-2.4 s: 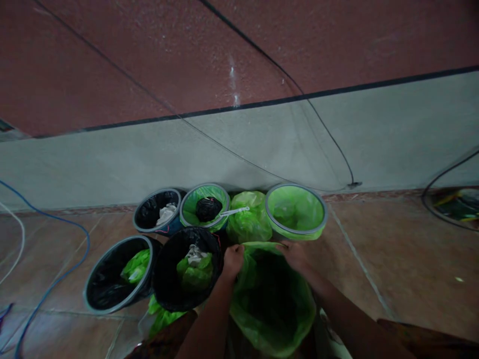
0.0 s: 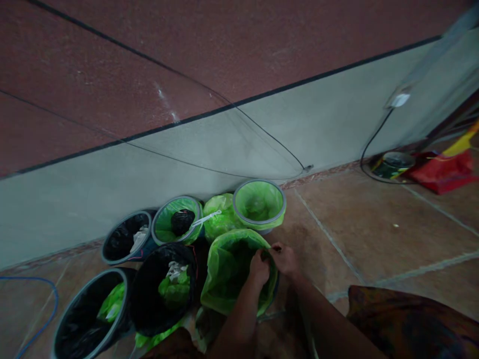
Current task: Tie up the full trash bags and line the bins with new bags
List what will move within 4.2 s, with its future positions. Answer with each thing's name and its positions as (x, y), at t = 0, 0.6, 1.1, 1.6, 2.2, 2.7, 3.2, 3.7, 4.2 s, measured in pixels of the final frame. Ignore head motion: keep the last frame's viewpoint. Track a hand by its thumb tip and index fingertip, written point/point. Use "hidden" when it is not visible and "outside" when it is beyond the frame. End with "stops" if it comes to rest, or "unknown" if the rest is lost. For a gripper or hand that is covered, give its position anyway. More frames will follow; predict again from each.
green plastic bin liner: (238, 271) (240, 272) (240, 272) (242, 275) (248, 272) (258, 276) (255, 277) (259, 277) (258, 280)
left hand: (267, 261)/(268, 252) (257, 256)/(258, 255) (259, 246)/(263, 248) (250, 245)/(254, 247) (209, 259)/(214, 259) (215, 268)/(219, 265) (209, 258)/(210, 254) (219, 266)/(222, 259) (224, 282)/(216, 270)
right hand: (271, 250)/(270, 251) (273, 238)/(271, 248) (262, 238)/(263, 241) (273, 239)/(273, 242) (226, 287)/(224, 277) unknown

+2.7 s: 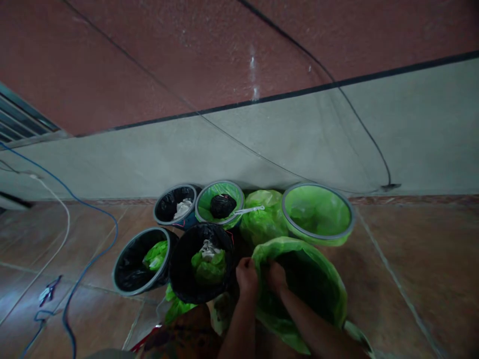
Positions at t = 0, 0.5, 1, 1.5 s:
left hand: (250, 262)/(254, 261) (247, 251)/(248, 246) (256, 263)/(259, 256) (257, 281)/(250, 264)

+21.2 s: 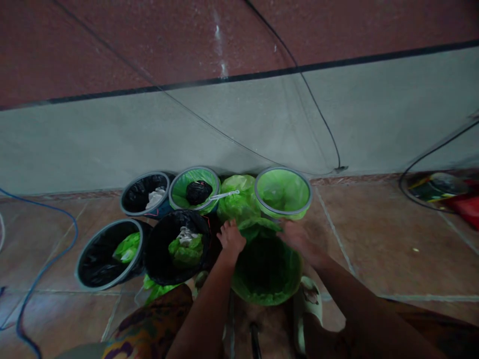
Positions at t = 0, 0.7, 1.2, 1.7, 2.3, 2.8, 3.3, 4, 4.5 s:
left hand: (237, 236)/(234, 221) (249, 225)/(250, 223) (240, 232)/(236, 217) (227, 258)/(217, 248) (224, 254)/(215, 247) (228, 262)/(221, 255) (224, 263)/(226, 260) (227, 272)/(229, 266) (219, 252)/(220, 246)
right hand: (278, 232)/(276, 227) (265, 223)/(262, 222) (274, 226)/(270, 220) (295, 262)/(296, 267) (264, 241)/(259, 232) (238, 236)/(230, 237) (233, 237)/(229, 240) (238, 239)/(233, 241) (235, 232)/(230, 235)

